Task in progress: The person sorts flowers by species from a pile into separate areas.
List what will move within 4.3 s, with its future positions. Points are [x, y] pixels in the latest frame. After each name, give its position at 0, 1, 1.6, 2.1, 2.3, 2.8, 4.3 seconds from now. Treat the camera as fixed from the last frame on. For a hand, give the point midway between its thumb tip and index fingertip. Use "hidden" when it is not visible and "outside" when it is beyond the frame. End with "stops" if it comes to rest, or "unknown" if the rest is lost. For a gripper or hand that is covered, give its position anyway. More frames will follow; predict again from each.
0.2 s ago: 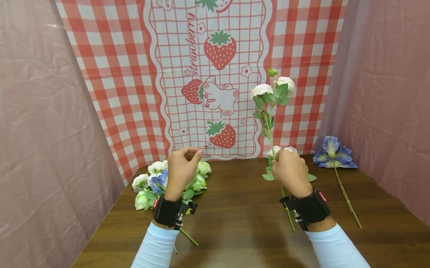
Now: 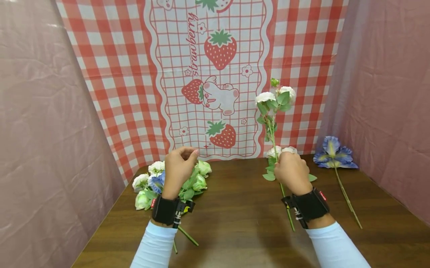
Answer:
white flower spray with green bud: [272, 127] [281, 147] [284, 158] [285, 159] stops
blue iris: [157, 184] [157, 184] [157, 184] [157, 184] [157, 184] [172, 178] [166, 168]
left hand: [202, 151] [178, 178] [172, 183] [173, 187] [173, 188] [172, 187] [166, 179]
right hand: [284, 166] [290, 180] [292, 184] [294, 186] [294, 186] [295, 186] [294, 180]

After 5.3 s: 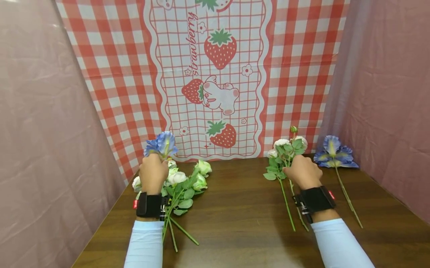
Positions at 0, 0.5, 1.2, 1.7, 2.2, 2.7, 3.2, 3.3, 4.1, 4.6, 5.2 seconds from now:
blue iris: [163, 147] [180, 141] [203, 143] [218, 143] [221, 142] [218, 139] [218, 137] [219, 136] [219, 134] [218, 139] [217, 138]
left hand: [170, 164] [188, 157] [208, 159] [222, 161] [230, 159] [231, 156] [234, 157] [236, 159] [238, 163] stops
right hand: [290, 172] [285, 166] [275, 167] [257, 170] [239, 177] [233, 177] [235, 175] [236, 174] stops

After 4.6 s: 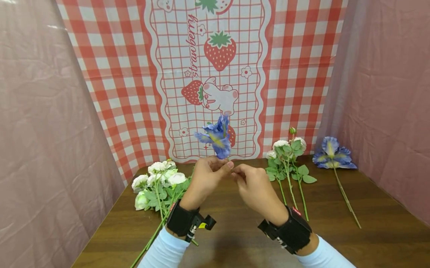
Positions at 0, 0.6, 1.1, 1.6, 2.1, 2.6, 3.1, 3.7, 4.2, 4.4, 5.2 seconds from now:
blue iris: [218, 139] [217, 138] [225, 131] [246, 118] [277, 107] [300, 108] [318, 116] [329, 133] [332, 150] [333, 153] [320, 160]
left hand: [236, 164] [237, 163] [231, 161] [216, 153] [191, 147] [177, 151] [177, 167] [181, 188] [184, 196] stops
right hand: [236, 174] [238, 172] [245, 166] [260, 155] [286, 145] [307, 143] [323, 148] [336, 162] [350, 175] [350, 179] [349, 187]

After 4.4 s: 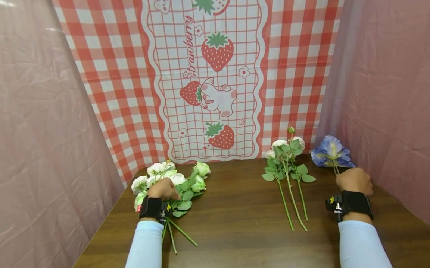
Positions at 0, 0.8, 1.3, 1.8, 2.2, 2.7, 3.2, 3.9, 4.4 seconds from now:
blue iris: [331, 152] [318, 159] stops
pale green rose: [192, 178] [192, 178] [192, 178] [192, 178] [192, 178] [191, 177] [189, 176] [182, 169] [175, 159]
left hand: [183, 197] [182, 198] [180, 197] [180, 197] [181, 197] [181, 196] [180, 195] [176, 187] [173, 175]
right hand: [349, 178] [347, 186] [349, 184] [341, 184] [344, 186] [347, 187] [346, 184] [347, 179] [346, 171]

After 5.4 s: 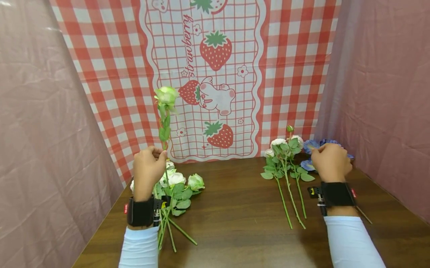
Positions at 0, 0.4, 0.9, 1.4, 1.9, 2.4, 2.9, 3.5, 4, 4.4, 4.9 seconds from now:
pale green rose: [165, 138] [168, 138] [181, 138] [194, 141] [209, 143] [219, 142] [222, 139] [220, 140] [219, 140] [215, 139] [212, 140]
left hand: [170, 152] [174, 150] [187, 151] [199, 156] [215, 160] [226, 161] [230, 162] stops
right hand: [317, 151] [299, 146] [278, 148] [253, 158] [228, 175] [224, 181] stops

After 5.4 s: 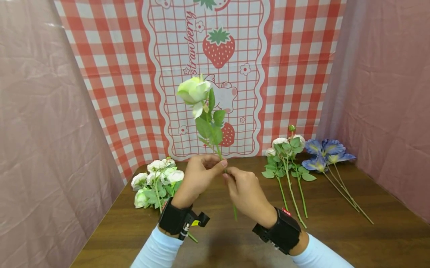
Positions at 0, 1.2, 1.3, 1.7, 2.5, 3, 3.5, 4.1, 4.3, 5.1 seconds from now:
pale green rose: [214, 140] [227, 149] [228, 151] [231, 155] [237, 169] [238, 179] [240, 184] [241, 188] stops
single white rose: [176, 178] [176, 178] [176, 178] [176, 178] [176, 178] [176, 178] [177, 176] [168, 166] [165, 163] [165, 141]
left hand: [231, 162] [194, 159] [191, 161] [179, 177] [176, 191] [176, 196] [174, 195] [167, 181] [167, 176] [169, 161]
right hand: [227, 176] [235, 175] [236, 175] [240, 177] [247, 187] [248, 192] [250, 196] [251, 197] [253, 191] [250, 180]

